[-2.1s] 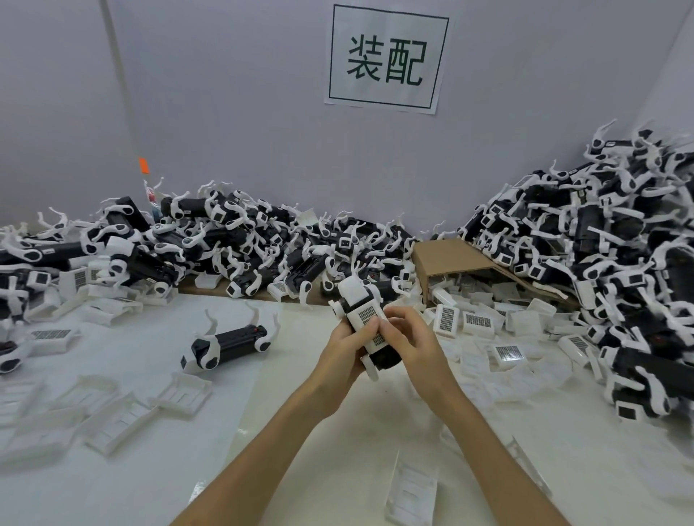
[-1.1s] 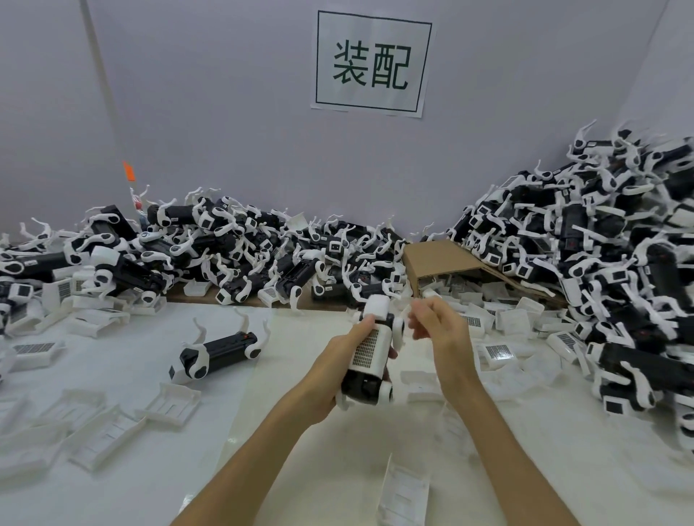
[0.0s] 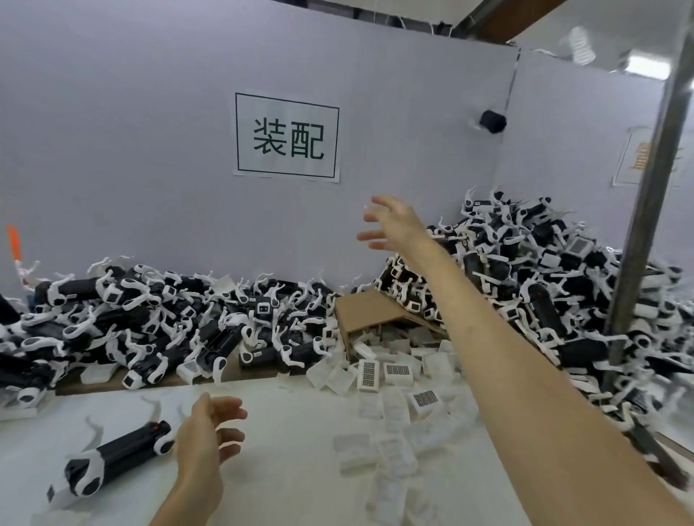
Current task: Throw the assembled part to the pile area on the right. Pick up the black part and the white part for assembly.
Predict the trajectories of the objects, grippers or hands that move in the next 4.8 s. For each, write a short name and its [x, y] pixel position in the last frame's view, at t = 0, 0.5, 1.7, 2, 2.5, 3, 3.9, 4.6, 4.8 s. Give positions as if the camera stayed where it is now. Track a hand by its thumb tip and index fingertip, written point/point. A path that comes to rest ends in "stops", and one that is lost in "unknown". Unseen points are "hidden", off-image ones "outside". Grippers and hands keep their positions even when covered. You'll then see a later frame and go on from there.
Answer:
black and white robot dog with cover: [492, 121] [566, 314] hidden hidden hidden hidden hidden hidden hidden
black robot dog body with white legs: [121, 452] [121, 452] [259, 405] [286, 402] [297, 389] [287, 403] [251, 410] [256, 412] [263, 412]
white cover with grille pattern: hidden hidden hidden hidden hidden hidden hidden [349, 413] [331, 402]
left hand: [208, 396]/[241, 405] [187, 407]/[189, 400] [253, 377]/[272, 377] [233, 377]/[251, 371] [230, 390]/[259, 409] [244, 382]/[290, 401] [243, 397]/[247, 382] [246, 399]/[256, 392] [256, 403]/[264, 390]
right hand: [365, 208]/[370, 199] [243, 423]/[258, 365] [264, 440]/[283, 378] [269, 429]/[281, 400] [283, 415]/[295, 367] [303, 411]/[281, 370] [336, 418]/[319, 420] [337, 416]/[329, 403] [336, 383]/[320, 375]

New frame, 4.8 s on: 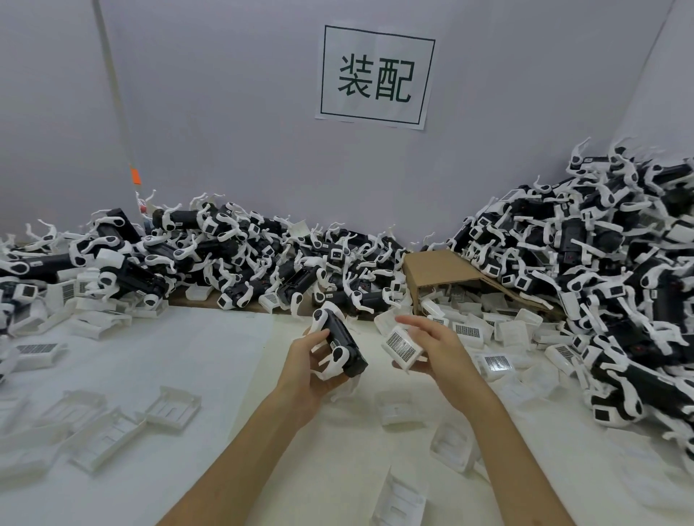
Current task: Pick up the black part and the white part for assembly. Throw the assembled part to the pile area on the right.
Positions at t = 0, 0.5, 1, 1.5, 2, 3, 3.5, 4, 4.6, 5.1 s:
black robot dog body with white legs: [340, 343] [364, 348] [368, 351] [369, 346] [362, 337] [366, 331] [366, 331] [371, 368] [512, 114] hidden
white cover with grille pattern: [402, 347] [391, 337] [384, 334] [375, 339] [367, 331] [367, 326] [366, 327] [373, 362] [517, 109] hidden
left hand: [333, 335]/[340, 326] [362, 337]/[358, 318] [364, 340]/[358, 317] [365, 339]/[362, 317] [355, 333]/[354, 329] [374, 337]/[375, 323] [370, 342]/[373, 327] [369, 331]/[378, 372] [308, 314]/[339, 344] [322, 326]/[347, 351]
right hand: [408, 330]/[393, 320] [388, 327]/[385, 311] [387, 320]/[381, 324] [380, 320]/[376, 342] [377, 330]/[371, 338] [374, 321]/[347, 335] [369, 327]/[363, 341] [388, 326]/[371, 323] [538, 125]/[526, 131] [438, 253]/[436, 246]

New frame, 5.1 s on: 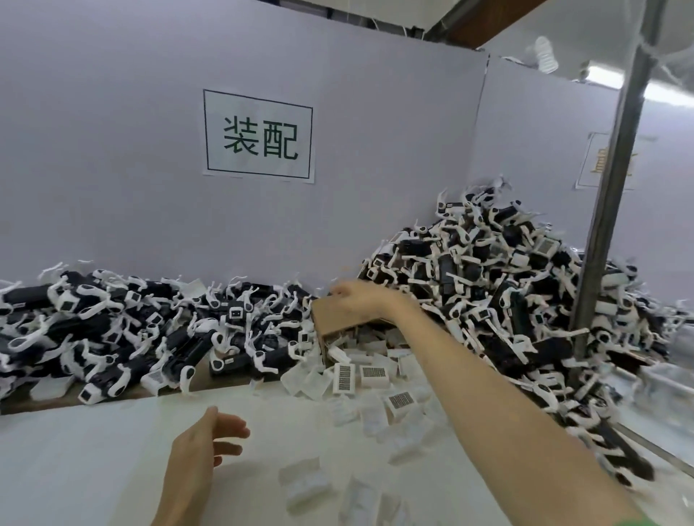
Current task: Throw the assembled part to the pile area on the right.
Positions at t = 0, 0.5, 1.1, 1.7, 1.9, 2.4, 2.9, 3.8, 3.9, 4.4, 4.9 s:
black robot dog body with white legs: [279, 358] [279, 358] [259, 356] [231, 400] [203, 400] [221, 419] [271, 415] [252, 414] [246, 416] [240, 422] [258, 418]
white cover with grille pattern: [305, 483] [305, 483] [305, 483] [305, 483] [305, 483] [299, 431] [307, 385] [250, 407] [241, 410] [235, 412] [256, 416]
left hand: [213, 405]/[244, 429] [230, 424]/[250, 436] [208, 419]/[235, 424] [229, 395]/[259, 397] [217, 394]/[233, 397] [243, 410]/[257, 411] [241, 392]/[287, 405] [250, 396]/[277, 399] [257, 402]/[277, 403] [254, 408]/[263, 406] [280, 425]/[268, 399]
right hand: [332, 304]/[331, 295] [272, 381]/[292, 336] [272, 343]/[275, 358] [276, 413]/[258, 393] [274, 442]/[268, 419] [294, 407]/[292, 414] [307, 385]/[300, 361] [265, 421]/[247, 389] [264, 425]/[242, 392] [264, 421]/[246, 387] [260, 405]/[259, 399]

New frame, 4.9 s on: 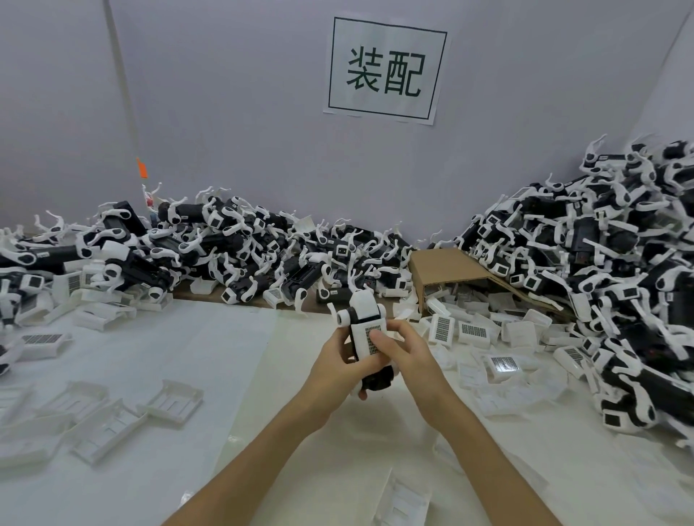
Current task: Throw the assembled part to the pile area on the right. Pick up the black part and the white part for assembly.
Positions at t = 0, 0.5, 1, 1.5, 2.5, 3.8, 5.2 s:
black robot dog body with white legs: [369, 341] [369, 339] [362, 338] [364, 336] [373, 336] outside hidden
white cover with grille pattern: [369, 338] [369, 339] [363, 334] [365, 335] [373, 339] outside hidden
black robot dog body with white legs: [337, 295] [337, 295] [337, 295] [337, 295] [337, 295] [337, 295] [361, 354]
left hand: [389, 352]/[376, 328] [392, 356]/[376, 332] [358, 322]/[372, 324] [363, 325]/[371, 320] [395, 351]/[383, 323] [291, 313]/[325, 331] [356, 363]/[365, 328]
right hand: [372, 330]/[369, 326] [372, 334]/[373, 327] [375, 335]/[364, 323] [375, 334]/[365, 322] [380, 323]/[378, 327] [484, 147]/[483, 136] [369, 355]/[366, 354]

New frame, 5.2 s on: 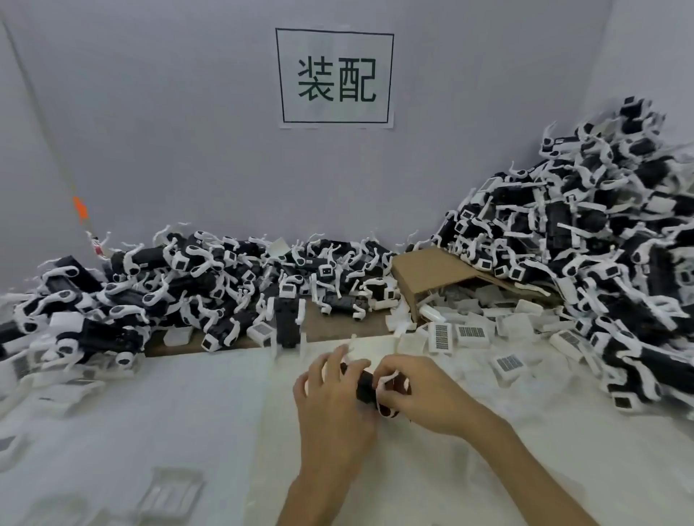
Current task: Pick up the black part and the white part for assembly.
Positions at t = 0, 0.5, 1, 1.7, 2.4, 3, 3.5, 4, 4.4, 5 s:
black robot dog body with white legs: [369, 388] [363, 349] [336, 368] [371, 372] [385, 373] [414, 388] [412, 389] [407, 385] [410, 389] [404, 386]
white cover with grille pattern: outside outside outside [416, 363] [421, 368] [452, 380] [442, 397] [430, 384] [430, 382] [416, 390]
left hand: [366, 400]/[370, 361] [370, 372]/[355, 372] [353, 367]/[363, 377] [366, 367]/[374, 359] [396, 377]/[404, 369] [427, 402]/[418, 384] [426, 401]/[418, 385] [420, 389]/[418, 371] [420, 389]/[432, 389] [434, 409]/[429, 378]
right hand: [379, 389]/[376, 391] [421, 370]/[417, 348] [420, 518]/[417, 515] [424, 369]/[418, 348] [420, 375]/[416, 370] [444, 352]/[442, 356] [440, 354]/[428, 358] [428, 365]/[419, 356] [426, 354]/[415, 357] [410, 368]/[394, 366]

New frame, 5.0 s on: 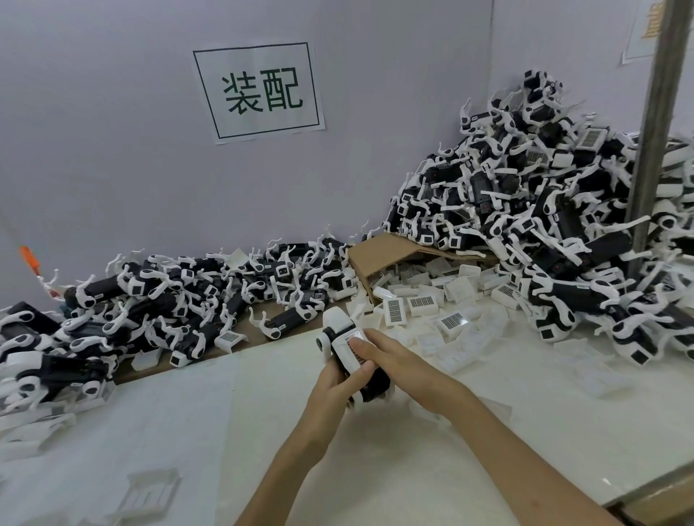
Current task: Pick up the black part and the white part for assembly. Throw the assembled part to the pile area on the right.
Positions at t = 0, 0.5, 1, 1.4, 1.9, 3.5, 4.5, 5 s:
black robot dog body with white legs: [356, 355] [356, 354] [354, 370] [352, 378] hidden hidden hidden hidden
white cover with grille pattern: [351, 349] [352, 350] [355, 365] [353, 371] hidden hidden hidden hidden
black robot dog body with white legs: [287, 320] [287, 320] [287, 320] [287, 320] [287, 320] [272, 346] [328, 352] [320, 355]
white plastic cover: hidden hidden hidden hidden hidden hidden [398, 345] [373, 350]
left hand: [372, 362]/[371, 341] [377, 364]/[373, 341] [316, 333]/[355, 365] [259, 357]/[281, 357] [273, 353]/[295, 354] [303, 352]/[321, 354] [327, 338]/[325, 333] [312, 349]/[320, 339]
right hand: [348, 333]/[339, 337] [348, 335]/[337, 332] [363, 336]/[351, 332] [354, 332]/[340, 335] [418, 196]/[416, 187] [302, 362]/[298, 356] [392, 355]/[387, 337] [375, 356]/[375, 339]

